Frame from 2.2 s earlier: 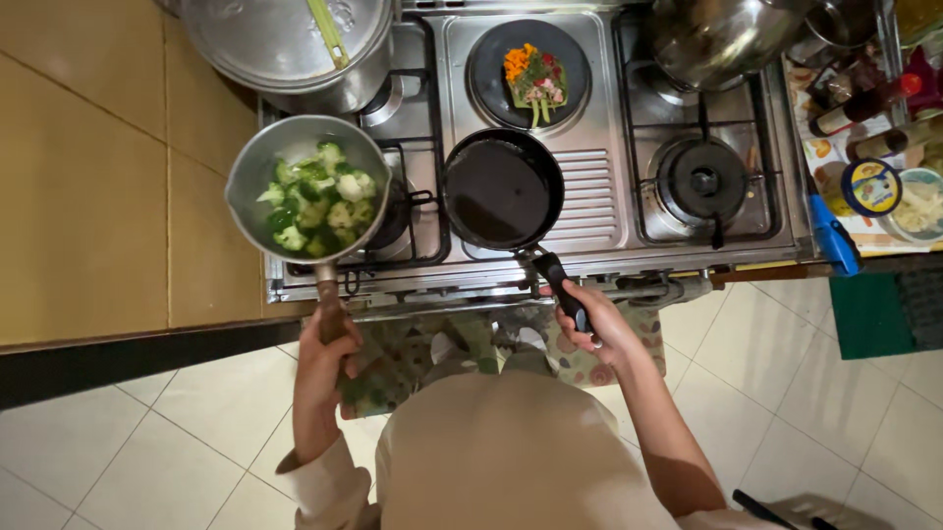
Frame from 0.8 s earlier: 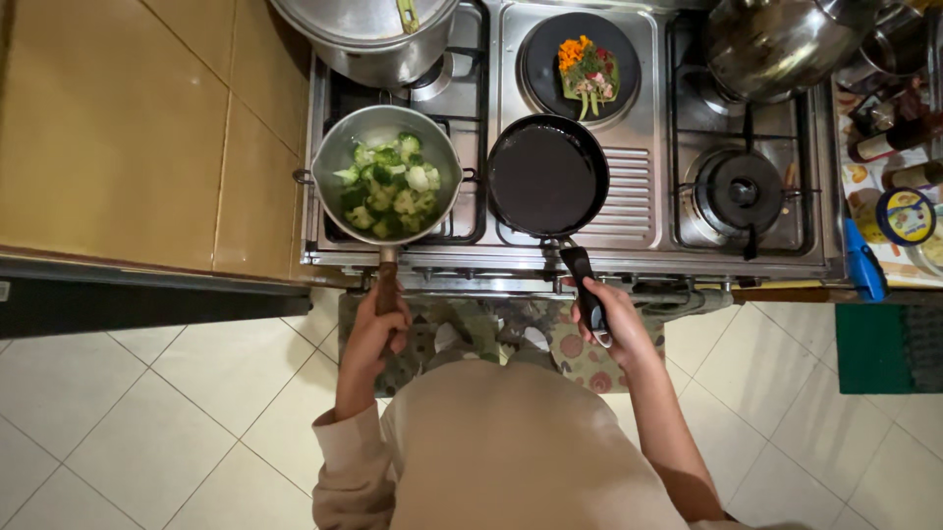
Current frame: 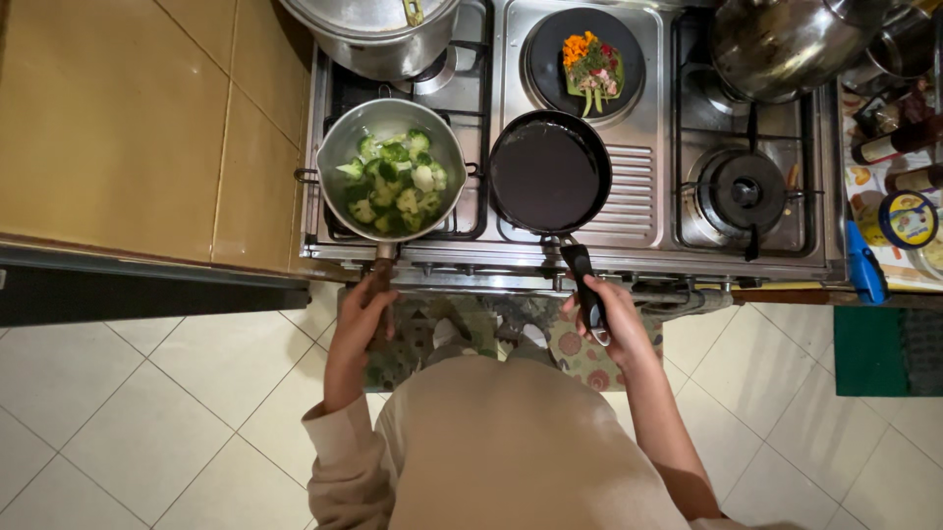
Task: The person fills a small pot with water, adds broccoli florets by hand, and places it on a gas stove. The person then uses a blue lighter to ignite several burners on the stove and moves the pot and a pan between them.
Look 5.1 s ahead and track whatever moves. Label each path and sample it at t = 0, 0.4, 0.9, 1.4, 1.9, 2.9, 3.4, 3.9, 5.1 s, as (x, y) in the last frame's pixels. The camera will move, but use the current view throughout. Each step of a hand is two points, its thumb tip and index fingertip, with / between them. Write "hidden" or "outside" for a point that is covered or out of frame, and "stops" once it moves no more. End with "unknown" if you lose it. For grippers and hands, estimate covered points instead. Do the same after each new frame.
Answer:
small metal saucepan with wooden handle, holding broccoli: (390, 171) (378, 144) stops
black frying pan: (550, 174) (546, 171) (531, 145) stops
blue long-nosed gas lighter: (863, 262) (863, 262) (863, 262) (863, 262) (875, 233) (887, 264) (815, 261) (771, 260) (781, 286)
left hand: (392, 292)/(392, 273) (355, 300)/(341, 281) (322, 333)/(295, 313) (339, 342)/(311, 327) (656, 281)/(653, 284) (628, 271)/(612, 268) (578, 267)/(568, 263) (577, 266)/(571, 262) (577, 258)/(558, 270)
right hand: (591, 278)/(572, 286) (601, 266)/(575, 271) (600, 266)/(571, 268) (627, 281)/(610, 267) (829, 270)/(839, 265) (806, 306)/(839, 282) (718, 296)/(740, 260) (713, 276)/(704, 270) (715, 308)/(722, 312)

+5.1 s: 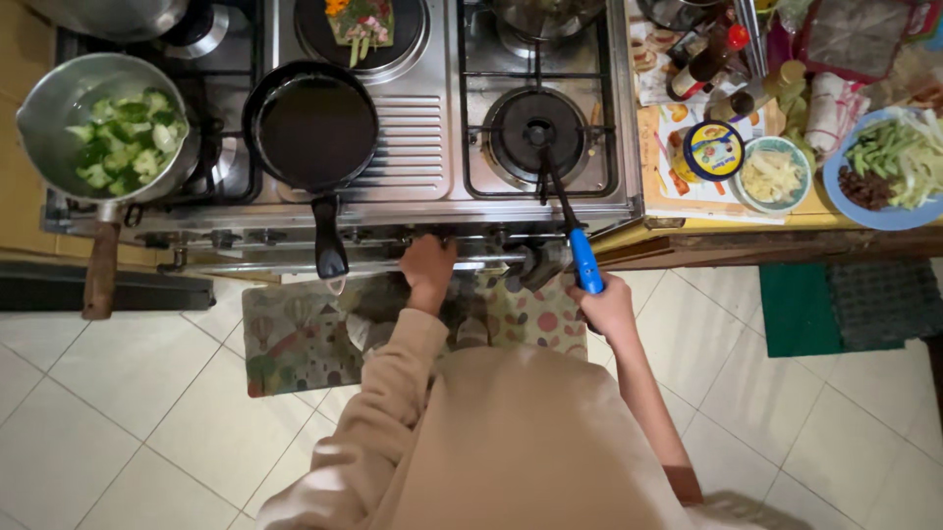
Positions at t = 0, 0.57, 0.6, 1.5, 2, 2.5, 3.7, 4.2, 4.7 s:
blue long-nosed gas lighter: (584, 259) (572, 279) (570, 282) (505, 285) (501, 289) (501, 279) (501, 280) stops
left hand: (454, 239)/(437, 252) (455, 241)/(445, 254) (455, 240)/(445, 253) (433, 241)/(436, 254) (422, 237)/(433, 245) (427, 238)/(420, 250) (475, 238)/(468, 244) (469, 236)/(478, 245) (474, 241)/(459, 252)
right hand: (574, 289)/(583, 293) (559, 318)/(564, 321) (556, 321)/(560, 326) (487, 321)/(495, 330) (484, 326)/(491, 332) (486, 316)/(490, 316) (481, 324)/(484, 332) (479, 322)/(484, 332) (475, 327)/(471, 329)

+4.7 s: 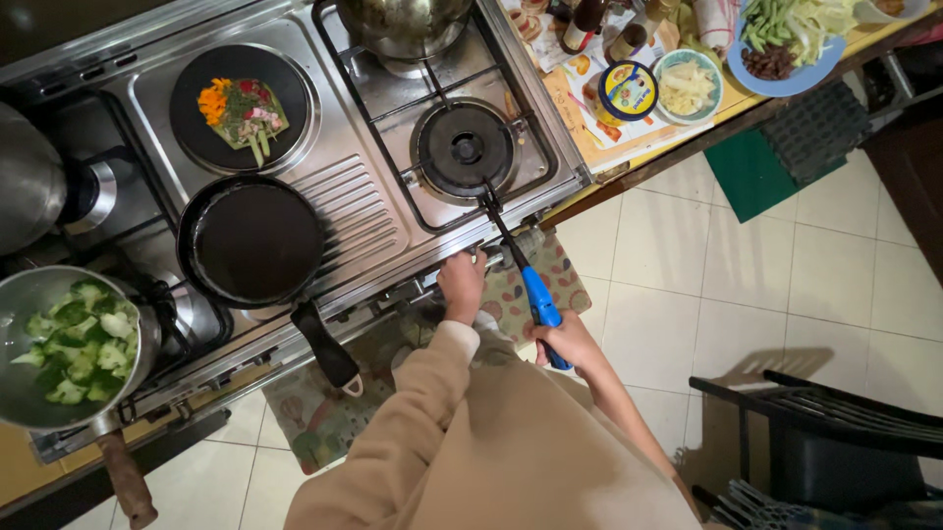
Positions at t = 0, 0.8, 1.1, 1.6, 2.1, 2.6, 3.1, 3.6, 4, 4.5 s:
small metal saucepan with wooden handle, holding broccoli: (59, 347) (59, 347) (59, 347) (59, 347) (59, 347) (59, 347) (59, 347) (59, 347) (10, 349) (48, 287)
blue long-nosed gas lighter: (539, 296) (535, 286) (531, 290) (532, 280) (538, 275) (538, 271) (535, 277) (424, 360) (346, 377) (336, 344)
left hand: (479, 248)/(471, 264) (447, 257)/(436, 274) (441, 260)/(438, 277) (444, 256)/(434, 272) (444, 254)/(450, 259) (439, 248)/(438, 257) (462, 271)/(451, 280) (302, 381)/(302, 381) (159, 414)/(180, 399) (193, 367)/(195, 370)
right hand: (532, 332)/(528, 334) (524, 321)/(534, 330) (522, 325)/(530, 333) (518, 314)/(521, 318) (527, 315)/(532, 320) (528, 310)/(533, 315) (521, 310)/(517, 311) (431, 408)/(419, 377) (355, 433)/(348, 408) (334, 396)/(335, 370)

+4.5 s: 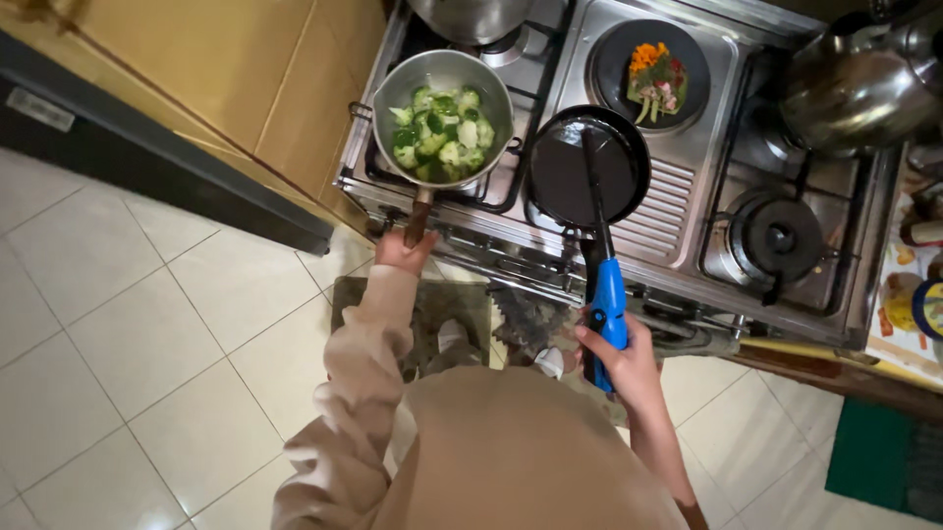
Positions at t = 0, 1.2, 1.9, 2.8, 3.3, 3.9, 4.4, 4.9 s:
small metal saucepan with wooden handle, holding broccoli: (442, 119) (754, 166) (758, 176) (706, 124) stops
blue long-nosed gas lighter: (609, 299) (791, 362) (810, 332) (645, 268) (462, 72) (460, 64) (511, 41) (918, 161)
square black wire pot support: hidden (419, 138) (419, 138) (419, 138) (419, 138) (349, 94) (341, 59) (716, 84)
left hand: (436, 236)/(425, 238) (681, 276)/(650, 285) (705, 278)/(690, 274) (467, 274)/(465, 270) (296, 127)/(290, 115) (302, 107)/(298, 99) (290, 63)/(287, 49) (596, 20)/outside
right hand: (579, 332)/(583, 316) (752, 376)/(756, 367) (775, 347)/(775, 340) (613, 300)/(621, 294) (453, 107)/(466, 94) (438, 106)/(448, 93) (468, 88)/(478, 72) (807, 177)/(839, 169)

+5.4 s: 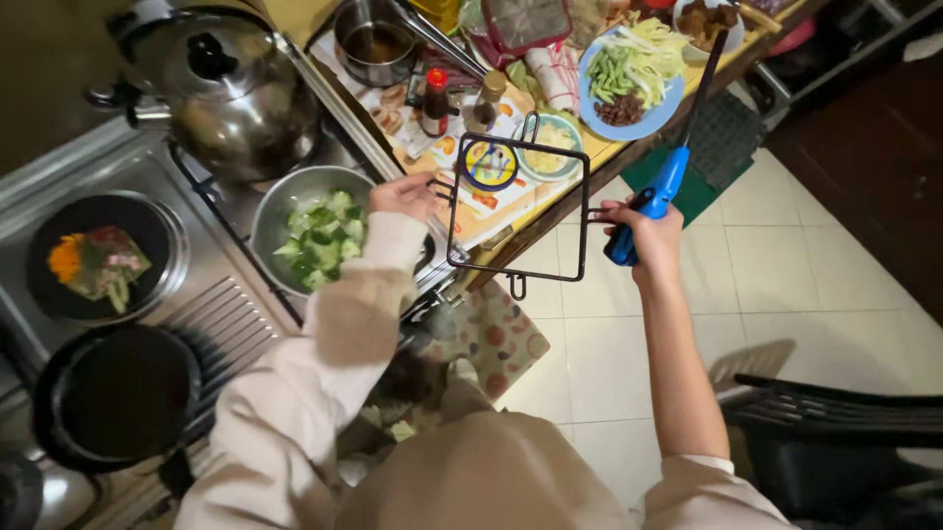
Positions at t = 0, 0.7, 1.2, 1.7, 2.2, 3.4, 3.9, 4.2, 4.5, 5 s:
blue long-nosed gas lighter: (667, 180) (595, 111) (595, 119) (579, 127) (591, 131) outside outside outside stops
square black wire pot support: (519, 208) (492, 150) (497, 117) (494, 123) (249, 478) stops
black stove knob: hidden hidden hidden hidden hidden (206, 514) (199, 503) (190, 512) (205, 499) (186, 507)
left hand: (429, 191)/(431, 178) (459, 175)/(429, 162) (461, 117)/(434, 112) (465, 119)/(437, 113) (480, 136)/(453, 91) (206, 514)/(208, 520) (243, 487)/(252, 490) (192, 518)/outside (207, 499)/(218, 510) (179, 511)/(192, 512)
right hand: (614, 211)/(628, 200) (568, 148)/(576, 137) (566, 145)/(572, 139) (552, 154)/(554, 145) (559, 154)/(570, 143) outside outside outside outside outside

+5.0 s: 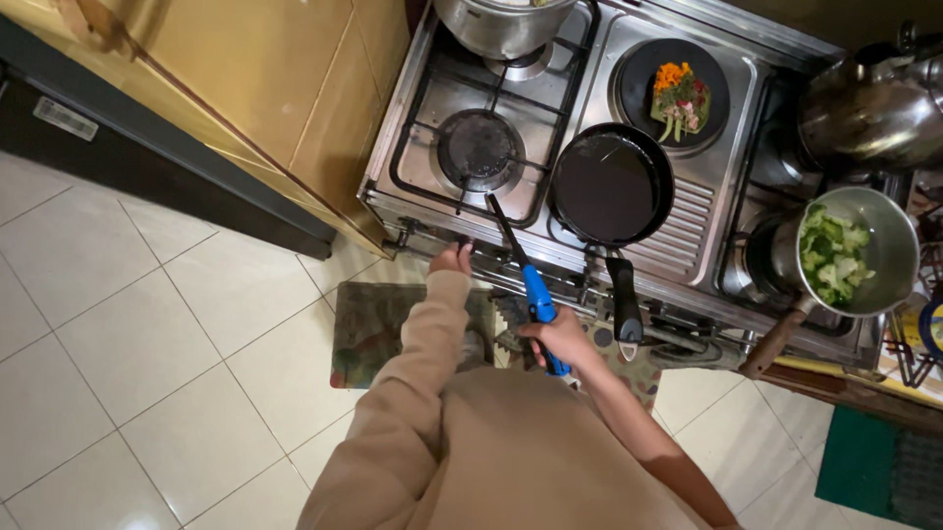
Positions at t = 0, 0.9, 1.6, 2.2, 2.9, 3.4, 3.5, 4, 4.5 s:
black frying pan: (611, 184) (611, 184) (611, 184) (611, 184) (611, 184) (611, 184) (611, 184) (651, 200) (774, 211)
blue long-nosed gas lighter: (538, 293) (534, 286) (540, 294) (534, 289) (522, 295) (527, 299) (549, 295) (698, 289) (729, 283)
black stove knob: (463, 246) (454, 243) (463, 252) (450, 248) (435, 241) (439, 246) (439, 246) hidden hidden
left hand: (467, 245)/(461, 253) (461, 241)/(461, 249) (470, 255)/(458, 261) (455, 247)/(463, 254) (439, 242)/(450, 248) (463, 260)/(467, 270) (495, 275)/(504, 271) (628, 298)/(629, 315) (673, 298)/(660, 318)
right hand: (521, 329)/(537, 338) (520, 321)/(524, 325) (522, 328)/(541, 339) (517, 324)/(534, 333) (508, 330)/(512, 334) (509, 334)/(513, 341) (528, 331)/(525, 331) (676, 306)/(676, 313) (708, 303)/(762, 283)

